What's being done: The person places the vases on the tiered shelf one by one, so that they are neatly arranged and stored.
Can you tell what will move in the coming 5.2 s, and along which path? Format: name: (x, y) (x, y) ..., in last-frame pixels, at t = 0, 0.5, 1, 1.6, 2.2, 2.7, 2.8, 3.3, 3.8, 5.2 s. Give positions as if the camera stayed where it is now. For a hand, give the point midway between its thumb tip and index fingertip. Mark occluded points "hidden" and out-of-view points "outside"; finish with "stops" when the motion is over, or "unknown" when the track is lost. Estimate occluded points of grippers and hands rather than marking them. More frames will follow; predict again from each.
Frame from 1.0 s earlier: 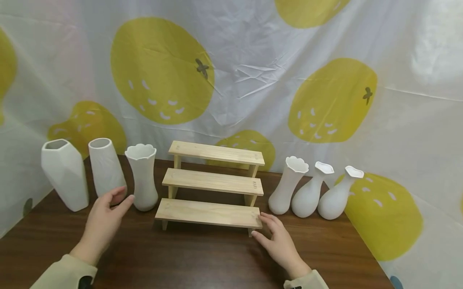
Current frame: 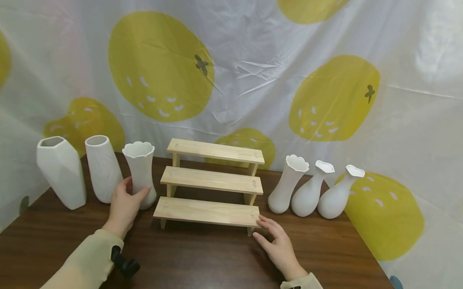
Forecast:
white vase with wide scalloped rim: (142, 175) (142, 175) (141, 174) (141, 175) (139, 174) (137, 178) (135, 179) (130, 179) (130, 177) (174, 174)
left hand: (147, 179) (149, 178) (150, 177) (150, 176) (149, 176) (146, 179) (145, 180) (141, 182) (141, 180) (183, 178)

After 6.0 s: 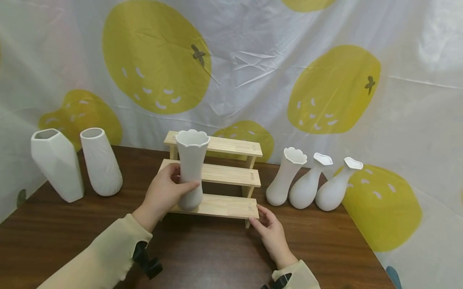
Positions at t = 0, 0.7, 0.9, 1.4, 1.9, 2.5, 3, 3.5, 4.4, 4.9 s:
left hand: (198, 174) (201, 175) (203, 175) (204, 176) (205, 177) (200, 181) (170, 184) (164, 192) unknown

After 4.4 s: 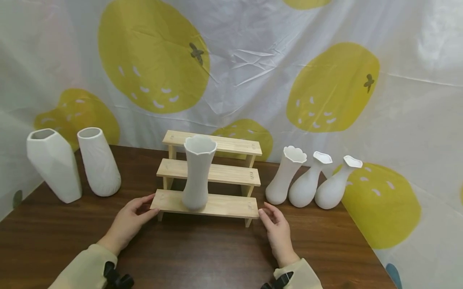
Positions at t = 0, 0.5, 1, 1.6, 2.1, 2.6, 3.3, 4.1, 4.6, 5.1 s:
white vase with wide scalloped rim: (284, 175) (284, 175) (284, 175) (285, 175) (285, 175) (283, 176) (287, 175) (278, 174) (258, 174) (241, 176)
right hand: (264, 202) (285, 188) (279, 177) (279, 178) (280, 179) (278, 179) (281, 180) (273, 181) (256, 182) (240, 183)

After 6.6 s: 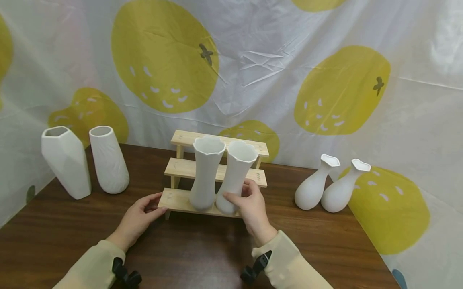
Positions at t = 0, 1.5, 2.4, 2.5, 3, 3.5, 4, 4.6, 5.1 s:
white bulbous vase with narrow neck: (313, 185) (313, 185) (313, 185) (313, 185) (315, 185) (315, 185) (314, 185) (311, 183) (305, 175)
right hand: (233, 184) (288, 179) (313, 186) (311, 185) (308, 184) (308, 185) (308, 186) (306, 183) (301, 176)

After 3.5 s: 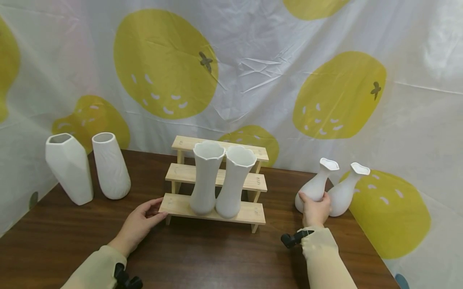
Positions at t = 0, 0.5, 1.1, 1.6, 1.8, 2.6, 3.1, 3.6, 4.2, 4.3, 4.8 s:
white bulbous vase with narrow neck: (314, 188) (314, 189) (310, 186) (304, 178) (301, 174) (281, 163) (265, 159) (257, 156) (253, 154) stops
right hand: (308, 189) (308, 190) (306, 186) (300, 180) (298, 177) (279, 167) (264, 164) (256, 162) (252, 161) stops

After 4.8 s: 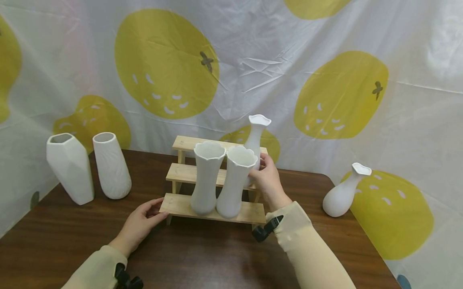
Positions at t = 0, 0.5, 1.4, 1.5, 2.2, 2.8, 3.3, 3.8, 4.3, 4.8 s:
right hand: (252, 161) (254, 163) (268, 193) (267, 197) (260, 207) stops

